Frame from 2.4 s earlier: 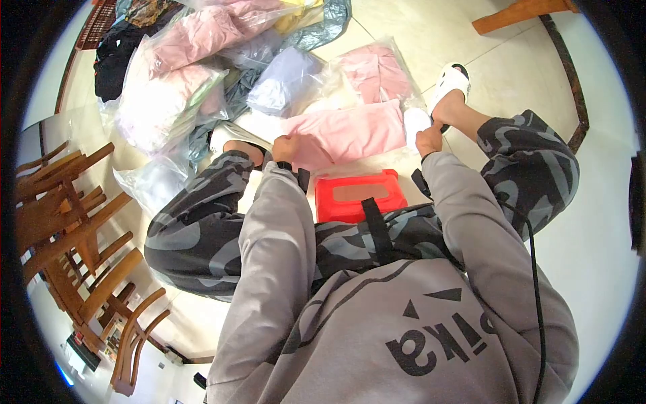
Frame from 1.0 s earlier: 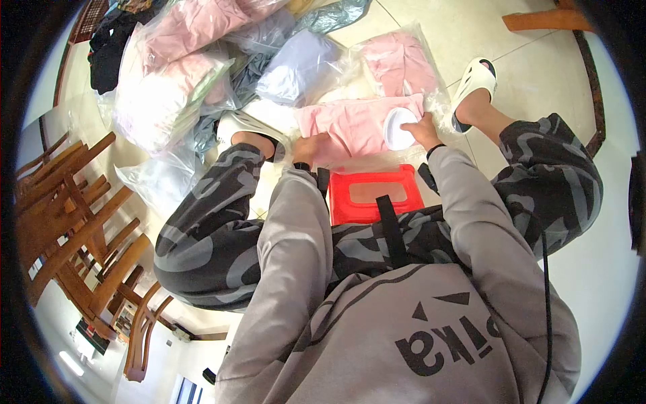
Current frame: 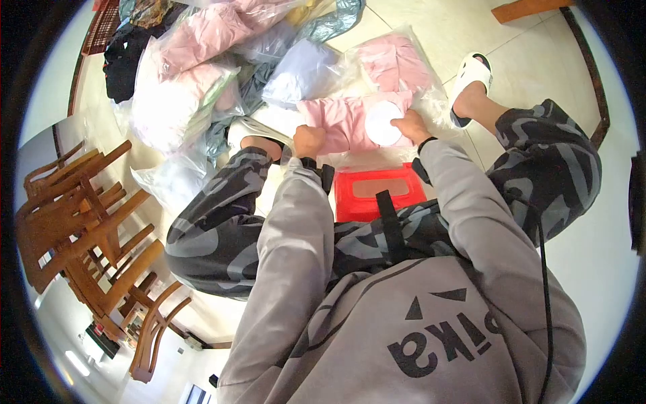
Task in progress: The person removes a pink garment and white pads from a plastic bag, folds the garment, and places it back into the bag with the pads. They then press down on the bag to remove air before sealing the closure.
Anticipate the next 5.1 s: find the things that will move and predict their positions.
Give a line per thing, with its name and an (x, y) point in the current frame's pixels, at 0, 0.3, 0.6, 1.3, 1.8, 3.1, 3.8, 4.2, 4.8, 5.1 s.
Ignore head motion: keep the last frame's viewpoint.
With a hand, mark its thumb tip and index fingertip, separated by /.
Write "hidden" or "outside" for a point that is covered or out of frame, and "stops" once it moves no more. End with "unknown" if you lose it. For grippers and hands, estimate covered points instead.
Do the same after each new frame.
pink garment: (351, 121) (361, 112) (387, 107) (380, 118) (366, 100) (360, 61) (375, 61) (364, 78) (402, 59) (398, 72)
left hand: (321, 129)/(312, 134) (356, 119)/(341, 114) (405, 134)/(403, 119) (347, 119)/(345, 122) (335, 86)/(351, 88) (329, 66)/(346, 54) (344, 63)/(350, 55) (319, 63)/(333, 56) (325, 167)/(320, 166) (328, 187)/(322, 176)
right hand: (391, 122)/(404, 118) (384, 121)/(398, 120) (407, 106)/(392, 113) (393, 118)/(390, 122) (387, 95)/(378, 97) (424, 55)/(374, 64) (399, 46)/(389, 42) (382, 61)/(375, 51) (426, 49)/(425, 49) (417, 62)/(419, 60)

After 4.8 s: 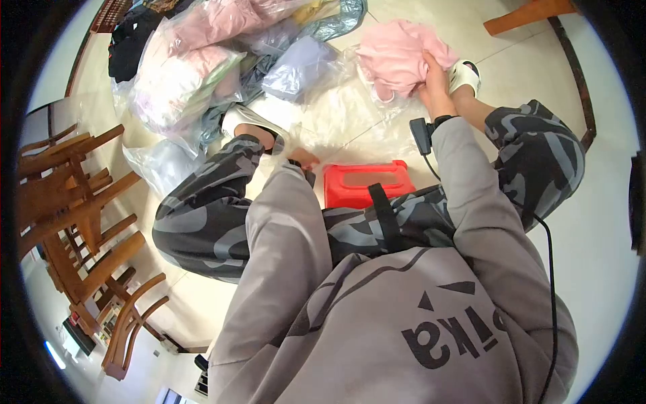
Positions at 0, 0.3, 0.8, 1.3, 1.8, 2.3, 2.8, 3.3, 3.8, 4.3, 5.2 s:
pink garment: (399, 58) (394, 70) (384, 67) (376, 57) outside outside (384, 45) (378, 91) (399, 51) (382, 16) outside
clear plastic zip bag: (333, 121) (333, 121) (325, 126) (313, 117) (297, 69) (298, 29) (322, 11) outside outside outside outside
left hand: (317, 161)/(311, 161) (318, 181)/(312, 171) (322, 167)/(319, 165) (306, 153)/(302, 153) (275, 54)/(271, 53) (310, 14)/(298, 31) (321, 8)/(316, 11) (378, 43)/(344, 40) outside outside outside
right hand: (422, 48)/(420, 51) (412, 61)/(414, 61) (402, 57)/(402, 56) (399, 46)/(395, 47) outside outside (421, 57)/(387, 22) (428, 71)/(375, 24) (394, 28)/(373, 1) outside outside

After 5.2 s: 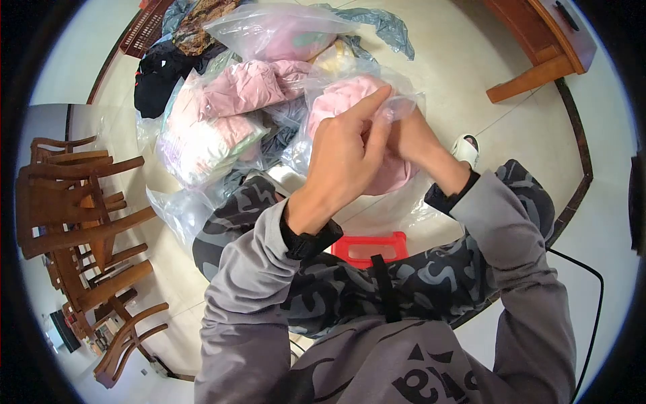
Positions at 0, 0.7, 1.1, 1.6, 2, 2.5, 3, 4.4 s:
pink garment: (358, 106) (387, 96) (376, 98) (384, 119) (387, 140) (382, 138) (392, 160) (391, 145)
clear plastic zip bag: (353, 91) (380, 92) (376, 98) (387, 121) (389, 139) (385, 137) (393, 157) (398, 148)
left hand: (386, 122)/(381, 88) (352, 140)/(338, 137) (381, 176)/(378, 151) (343, 99)/(359, 104) (321, 101)/(366, 101) (310, 98)/(352, 94) (321, 122)/(364, 120) (310, 101)/(359, 93)
right hand: (373, 114)/(366, 99) (427, 74)/(406, 71) (411, 69)/(397, 71) (415, 80)/(396, 83) (409, 83)/(381, 90) (436, 87)/(402, 86) (418, 128)/(396, 136) (417, 130)/(409, 105)

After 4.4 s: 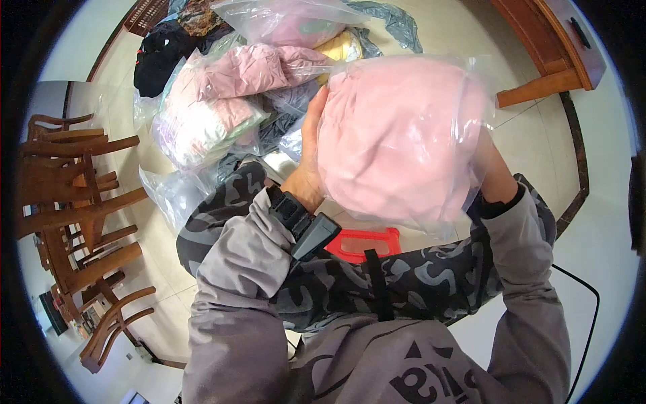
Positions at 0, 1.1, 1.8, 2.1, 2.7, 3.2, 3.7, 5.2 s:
pink garment: (399, 138) (385, 140) (367, 105) (378, 110) (366, 129) (375, 98) (379, 135) (375, 146)
clear plastic zip bag: (406, 141) (410, 153) (375, 102) (392, 105) (368, 140) (371, 114) (373, 119) (375, 135)
left hand: (318, 84)/(370, 81) (344, 106)/(383, 107) (286, 77)/(336, 68) (308, 81)/(356, 83) (351, 104)/(370, 92) (340, 90)/(365, 84) (353, 75)/(307, 51) (348, 111)/(351, 103)
right hand: (427, 125)/(420, 99) (362, 193)/(350, 129) (454, 81)/(441, 79) (454, 80)/(434, 72) (377, 125)/(364, 97) (360, 114)/(349, 97) (381, 89)/(391, 113) (396, 122)/(394, 115)

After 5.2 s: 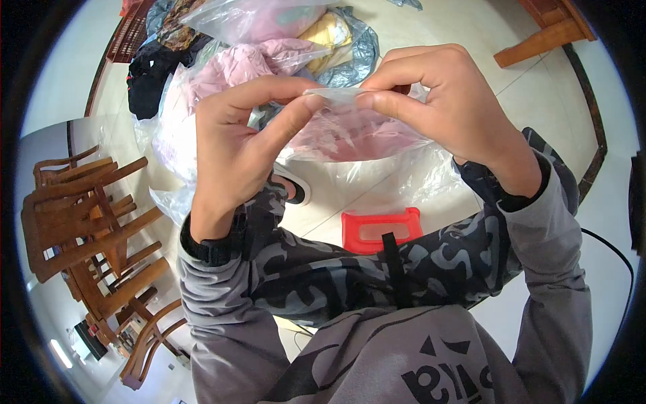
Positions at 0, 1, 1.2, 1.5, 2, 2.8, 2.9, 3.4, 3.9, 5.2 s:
pink garment: (353, 136) (346, 141) (346, 138) (347, 138) (348, 140) (350, 141) (350, 139) (348, 141) (350, 139) (352, 152)
clear plastic zip bag: (351, 123) (346, 129) (346, 128) (347, 128) (347, 129) (348, 130) (347, 129) (347, 133) (346, 130) (345, 140)
left hand: (312, 104)/(315, 93) (322, 119)/(324, 108) (324, 118)/(328, 107) (325, 118)/(328, 110) (324, 118)/(326, 109) (329, 116)/(330, 109) (329, 115)/(331, 107) (329, 126)/(333, 112) (327, 121)/(323, 107) (327, 126)/(332, 115)
right hand: (373, 104)/(371, 96) (364, 115)/(360, 105) (364, 114)/(359, 103) (364, 113)/(359, 104) (366, 118)/(366, 104) (365, 115)/(368, 105) (365, 115)/(369, 106) (363, 122)/(364, 113) (361, 119)/(364, 112) (370, 124)/(365, 110)

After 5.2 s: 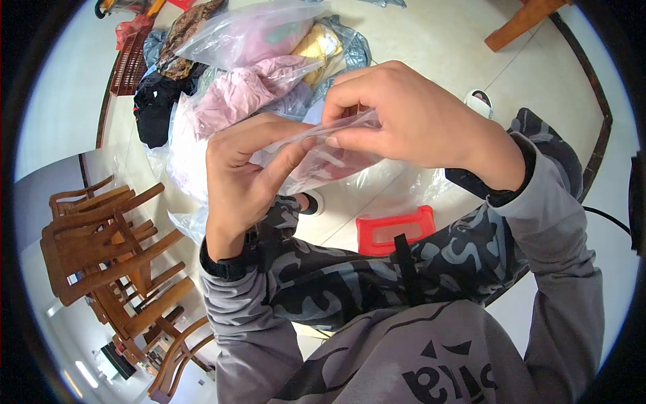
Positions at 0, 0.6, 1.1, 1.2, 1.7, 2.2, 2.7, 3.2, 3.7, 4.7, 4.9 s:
pink garment: (333, 162) (326, 153) (330, 160) (328, 158) (323, 151) (325, 155) (326, 165) (317, 155) (317, 165) (324, 163) (320, 161)
clear plastic zip bag: (325, 151) (319, 146) (322, 150) (321, 149) (318, 144) (319, 147) (318, 157) (306, 144) (296, 152) (314, 153) (314, 152)
left hand: (307, 142)/(310, 131) (301, 139)/(306, 123) (300, 139)/(305, 123) (301, 136)/(304, 122) (299, 130)/(298, 118) (308, 137)/(306, 126) (306, 142)/(305, 135) (271, 131)/(273, 128) (225, 125)/(256, 128) (295, 148)/(298, 134) (297, 149)/(299, 135)
right hand: (345, 134)/(340, 122) (343, 130)/(335, 118) (341, 131)/(338, 117) (341, 128)/(338, 115) (336, 128)/(332, 113) (333, 138)/(335, 125) (333, 141)/(337, 131) (326, 133)/(343, 121) (324, 134)/(330, 119) (337, 138)/(331, 124) (335, 140)/(335, 129)

